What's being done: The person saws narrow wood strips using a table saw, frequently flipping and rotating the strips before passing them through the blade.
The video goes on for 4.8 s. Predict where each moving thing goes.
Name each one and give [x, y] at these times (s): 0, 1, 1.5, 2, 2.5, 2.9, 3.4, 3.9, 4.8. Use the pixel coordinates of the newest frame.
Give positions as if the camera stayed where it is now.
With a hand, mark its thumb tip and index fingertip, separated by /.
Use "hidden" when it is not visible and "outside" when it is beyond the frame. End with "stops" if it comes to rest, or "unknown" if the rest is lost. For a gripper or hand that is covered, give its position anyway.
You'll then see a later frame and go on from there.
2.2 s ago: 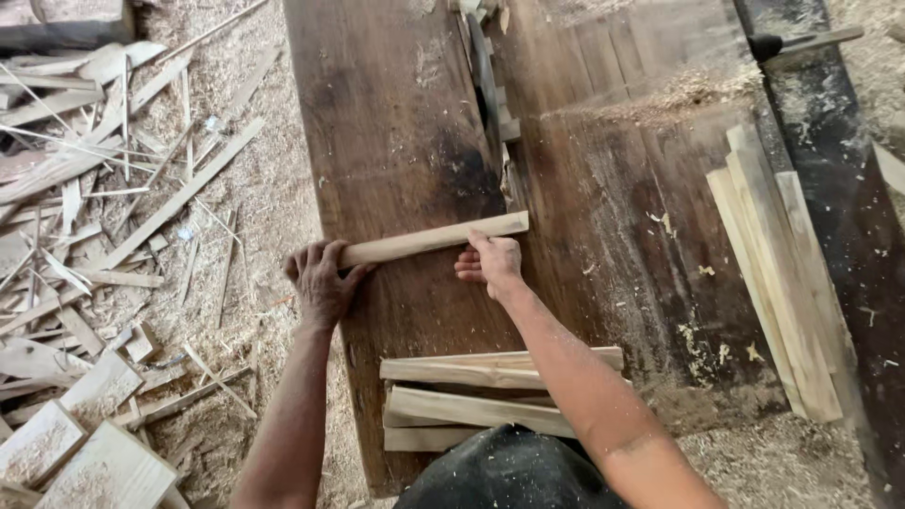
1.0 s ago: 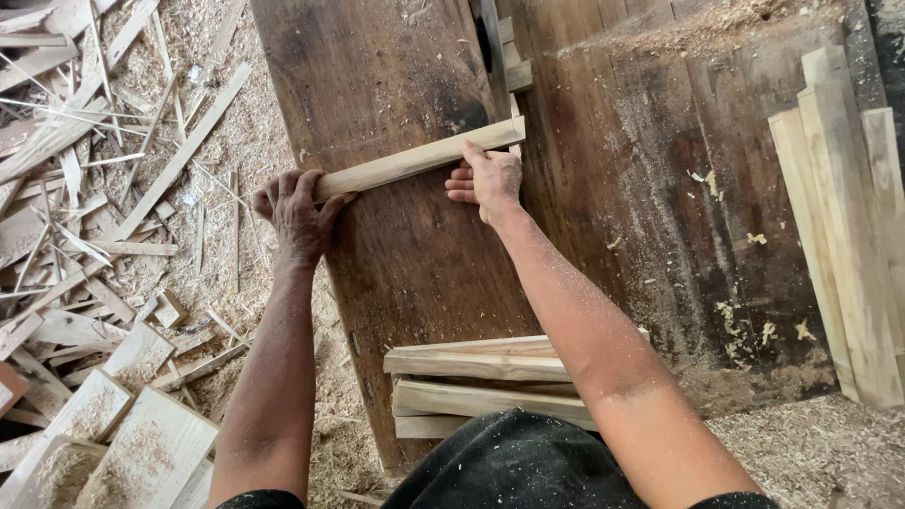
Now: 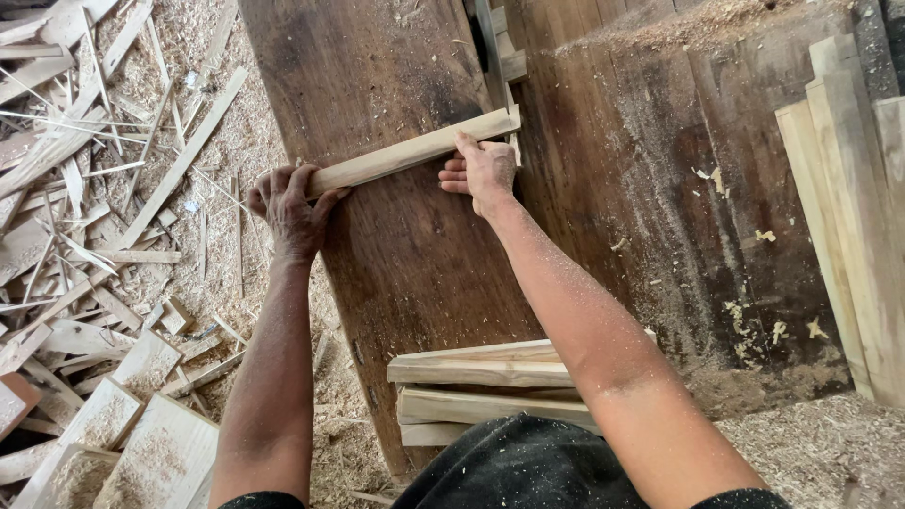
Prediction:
narrow pale wood strip: [393, 157] [303, 195] [440, 233] [440, 243] [435, 223] [436, 242] [414, 244] [420, 204] [415, 173]
left hand: [345, 195]/[315, 168] [322, 214]/[277, 192] [408, 258]/[380, 223] [403, 282]/[399, 257] [388, 257]/[379, 229] [395, 267]/[383, 243] [384, 273]/[364, 244] [385, 233]/[370, 206] [376, 206]/[363, 178]
right hand: [462, 133]/[456, 151] [375, 196]/[388, 141] [466, 189]/[467, 186] [502, 207]/[503, 234] [493, 196]/[501, 224] [492, 213]/[498, 246] [488, 223]/[485, 239] [489, 182]/[484, 200] [483, 151]/[477, 167]

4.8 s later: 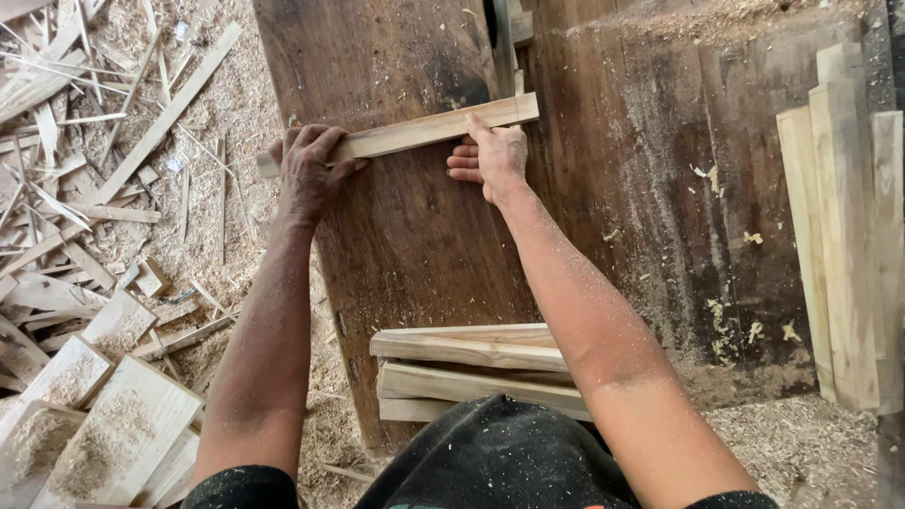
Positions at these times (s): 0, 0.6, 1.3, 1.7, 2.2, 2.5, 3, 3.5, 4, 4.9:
narrow pale wood strip: [400, 136] [398, 133] [397, 123] [391, 118] [385, 156] [384, 136] [381, 119] [374, 122] [496, 316] [519, 335]
narrow pale wood strip: [848, 243] [848, 243] [848, 243] [848, 243] [848, 243] [848, 243] [848, 243] [848, 243] [850, 244] [732, 345]
left hand: [359, 168]/[346, 138] [364, 163]/[348, 134] [364, 150]/[348, 125] [362, 150]/[347, 127] [360, 190]/[342, 160] [360, 170]/[350, 146] [358, 152]/[341, 122] [350, 157]/[334, 127] [470, 372]/[460, 325] [578, 398]/[586, 357]
right hand: [472, 116]/[465, 133] [468, 112]/[464, 129] [470, 103]/[462, 121] [471, 92]/[462, 114] [467, 127]/[461, 143] [468, 118]/[463, 128] [466, 96]/[457, 115] [457, 99]/[449, 118] [836, 262]/[880, 253] [641, 375]/[598, 337]

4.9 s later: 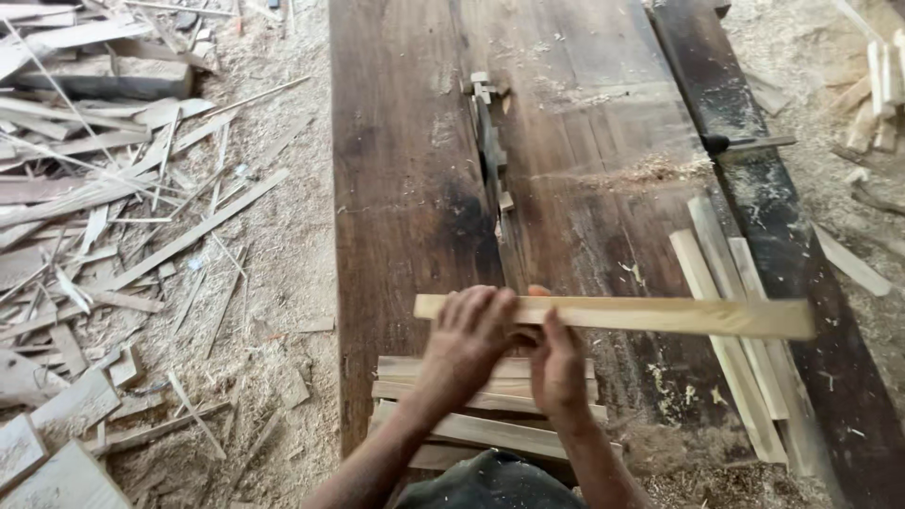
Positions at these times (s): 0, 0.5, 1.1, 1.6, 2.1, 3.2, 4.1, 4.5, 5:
narrow pale wood strip: [615, 314] [416, 278] [394, 237] [391, 224] [393, 221] [398, 218] stops
left hand: [519, 343]/[521, 301] [371, 292]/[374, 280] [348, 252]/[346, 231] [347, 237]/[345, 216] [351, 236]/[348, 215] [350, 232]/[347, 216] [347, 239]/[344, 220] [349, 236]/[347, 217] [347, 232]/[343, 211]
right hand: [554, 309]/[529, 293] [472, 272]/[459, 289] [463, 223]/[459, 239] [460, 212]/[454, 226] [461, 210]/[455, 225] [458, 205]/[451, 218] stops

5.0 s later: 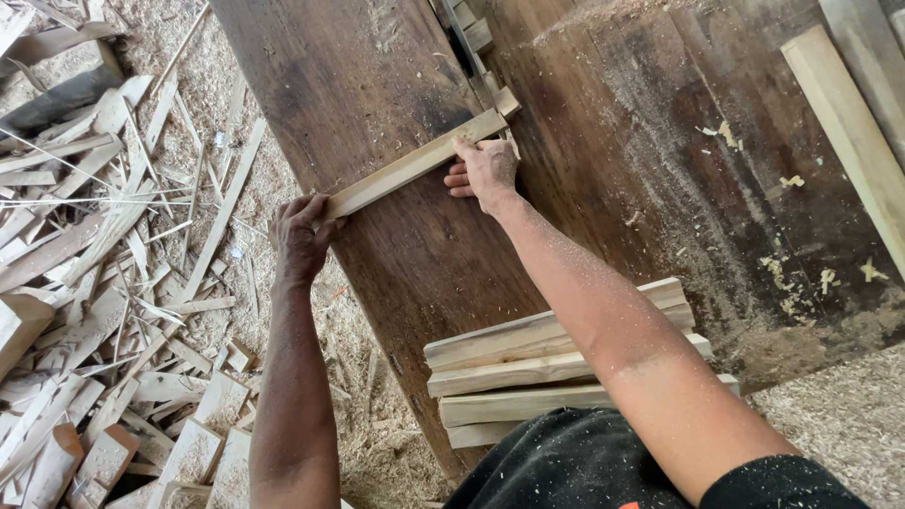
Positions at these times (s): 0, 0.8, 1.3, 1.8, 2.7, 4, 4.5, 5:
narrow pale wood strip: [396, 174] [396, 164] [269, 234] [421, 271] [402, 226] [418, 172] [414, 169] [413, 164]
left hand: [343, 222]/[329, 198] [338, 223]/[324, 200] [281, 245]/[292, 223] [411, 292]/[389, 264] [391, 256]/[364, 234] [398, 203]/[377, 179] [397, 197]/[375, 173] [398, 195]/[373, 171]
right hand: [457, 141]/[456, 154] [451, 128]/[448, 144] [326, 266]/[332, 210] [471, 227]/[473, 222] [483, 189]/[482, 202] [477, 137]/[476, 156] [473, 133]/[473, 151] [471, 127]/[469, 146]

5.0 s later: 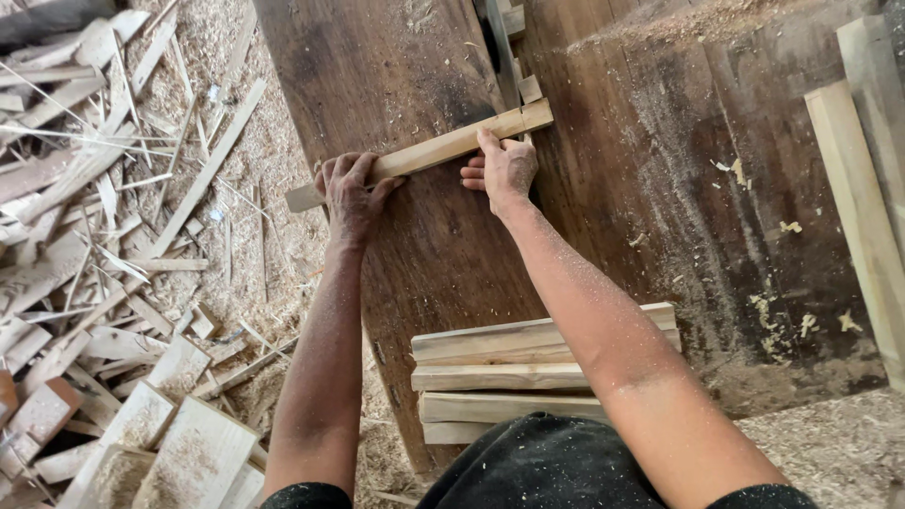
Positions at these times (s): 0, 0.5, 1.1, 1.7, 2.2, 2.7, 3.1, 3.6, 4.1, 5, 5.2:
narrow pale wood strip: [420, 156] [417, 154] [414, 141] hidden hidden [544, 333] [548, 350] [541, 342] [543, 361] stops
narrow pale wood strip: [885, 141] [885, 141] [885, 141] [885, 141] [885, 141] outside outside outside outside [484, 248] [441, 229]
left hand: [401, 184]/[377, 156] [401, 182]/[375, 155] [381, 167]/[362, 140] [414, 262]/[380, 230] [515, 291]/[479, 246] [551, 403]/[516, 342] [555, 417]/[517, 355] [553, 414]/[511, 356] outside/[628, 494] [394, 323]/[388, 302] [377, 292]/[373, 270]
right hand: [485, 129]/[478, 147] [482, 125]/[475, 146] [487, 106]/[488, 114] [729, 52]/[726, 79] outside outside outside outside [676, 439]/[655, 401] [604, 253]/[584, 263] [543, 225]/[542, 247]

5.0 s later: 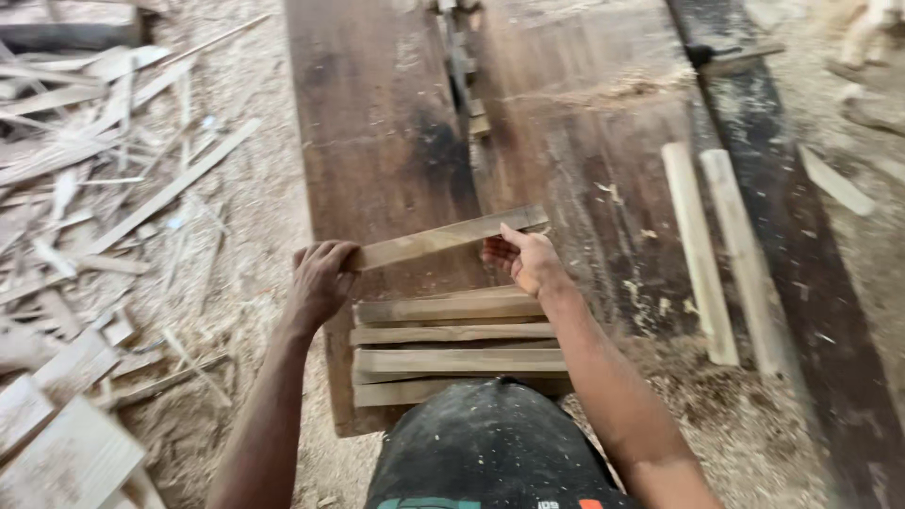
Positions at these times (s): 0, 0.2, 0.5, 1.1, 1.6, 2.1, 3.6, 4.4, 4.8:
narrow pale wood strip: [424, 243] [392, 236] [382, 234] [385, 189] [383, 186] [383, 184] [372, 172] [419, 177] [398, 244]
left hand: [355, 267]/[353, 249] [338, 263]/[337, 246] [347, 262]/[335, 232] [347, 210]/[326, 189] [349, 206]/[331, 187] [348, 204]/[330, 185] [344, 199]/[326, 179] [346, 229]/[337, 188] [357, 275]/[356, 250]
right hand: [505, 224]/[493, 234] [468, 220]/[467, 240] [442, 213]/[442, 235] [439, 176]/[436, 190] [437, 173]/[433, 187] [436, 170]/[432, 185] [433, 157]/[426, 169] [389, 203]/[399, 192] [445, 226]/[432, 245]

